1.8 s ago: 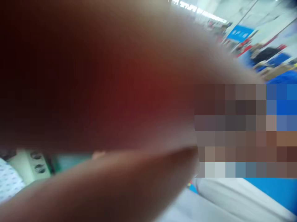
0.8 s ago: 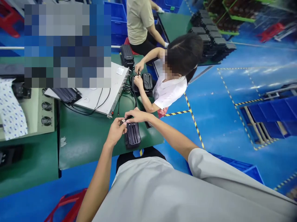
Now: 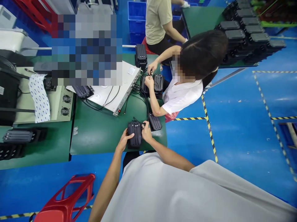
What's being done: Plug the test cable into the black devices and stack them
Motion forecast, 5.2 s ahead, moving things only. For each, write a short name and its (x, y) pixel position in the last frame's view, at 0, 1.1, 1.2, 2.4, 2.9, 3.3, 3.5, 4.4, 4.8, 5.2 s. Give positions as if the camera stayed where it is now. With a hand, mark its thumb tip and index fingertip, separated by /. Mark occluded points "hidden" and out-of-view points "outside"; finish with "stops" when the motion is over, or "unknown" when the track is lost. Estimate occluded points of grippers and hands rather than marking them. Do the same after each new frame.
black ribbed device: (135, 134) (116, 135) (117, 134) (113, 135) (113, 135) (114, 135) (114, 135) (115, 136) (115, 135) (115, 138)
black test cable: (147, 110) (137, 107) (138, 107) (134, 110) stops
left hand: (134, 133)/(130, 127) (114, 135)/(114, 136) (115, 135)/(114, 135) (116, 135)/(116, 138) (116, 135)/(116, 138) (117, 135)/(117, 137) (117, 135)/(117, 138) (114, 131)/(116, 136) stops
right hand: (144, 127)/(143, 122) (126, 121)/(126, 121) (123, 123)/(123, 125) (122, 130)/(122, 128) (123, 130)/(123, 129) (122, 130)/(122, 130) (122, 131)/(122, 131) (120, 125)/(113, 126) (121, 125)/(113, 126) (119, 127)/(112, 128)

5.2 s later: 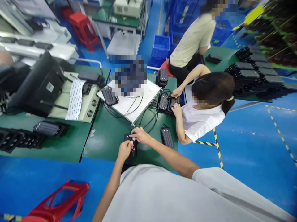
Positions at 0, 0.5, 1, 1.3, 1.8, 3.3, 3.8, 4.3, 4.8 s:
left hand: (134, 141)/(133, 146) (135, 140)/(134, 145) (136, 141)/(135, 145) (136, 141)/(135, 145) (136, 141)/(135, 144) (131, 145)/(131, 148) (132, 138)/(132, 137) (130, 136)/(132, 136) (132, 135)/(133, 134)
right hand: (136, 136)/(129, 137) (135, 136)/(130, 137) (138, 137)/(131, 135) (147, 137)/(146, 134) (142, 135)/(142, 135) unknown

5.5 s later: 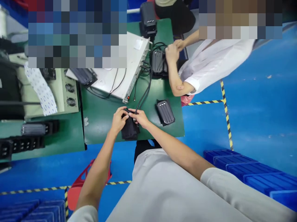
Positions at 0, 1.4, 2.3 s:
black ribbed device: hidden (140, 123) (129, 122)
black test cable: (144, 96) (139, 110) (135, 101)
left hand: (129, 115)/(129, 115) (129, 116)/(127, 110) (128, 124)/(124, 121)
right hand: (129, 113)/(129, 109) (133, 118)/(133, 117) (131, 117)/(135, 116)

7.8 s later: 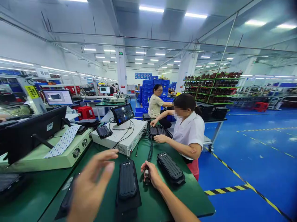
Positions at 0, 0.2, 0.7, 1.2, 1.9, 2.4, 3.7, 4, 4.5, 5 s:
black ribbed device: (128, 181) (129, 179) (132, 177) (134, 185) (136, 185) (136, 180) (137, 181) (137, 180) (138, 179) (138, 178)
black test cable: (150, 152) (149, 152) (149, 151) (151, 152) (152, 147) (150, 146) (148, 147) (149, 147) stops
left hand: (112, 168)/(111, 157) (130, 165)/(126, 158) (131, 172)/(126, 163) (134, 171)/(132, 167) (138, 169)/(134, 168) (138, 170)/(135, 169) (139, 165)/(139, 167) (138, 165)/(138, 171) (140, 165)/(139, 173) (140, 170)/(136, 169)
right hand: (146, 160)/(142, 167) (142, 163)/(138, 166) (138, 171)/(136, 167) (146, 159)/(143, 169) (148, 153)/(144, 163) (146, 147)/(142, 156) (140, 154)/(140, 160) (141, 153)/(140, 159) (141, 154)/(141, 160) (141, 156)/(138, 158)

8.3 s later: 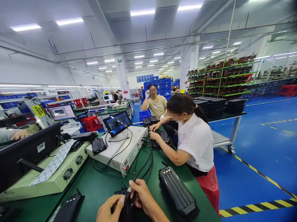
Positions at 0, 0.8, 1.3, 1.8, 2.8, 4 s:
black ribbed device: (124, 208) (121, 214) (121, 214) (122, 212) outside outside

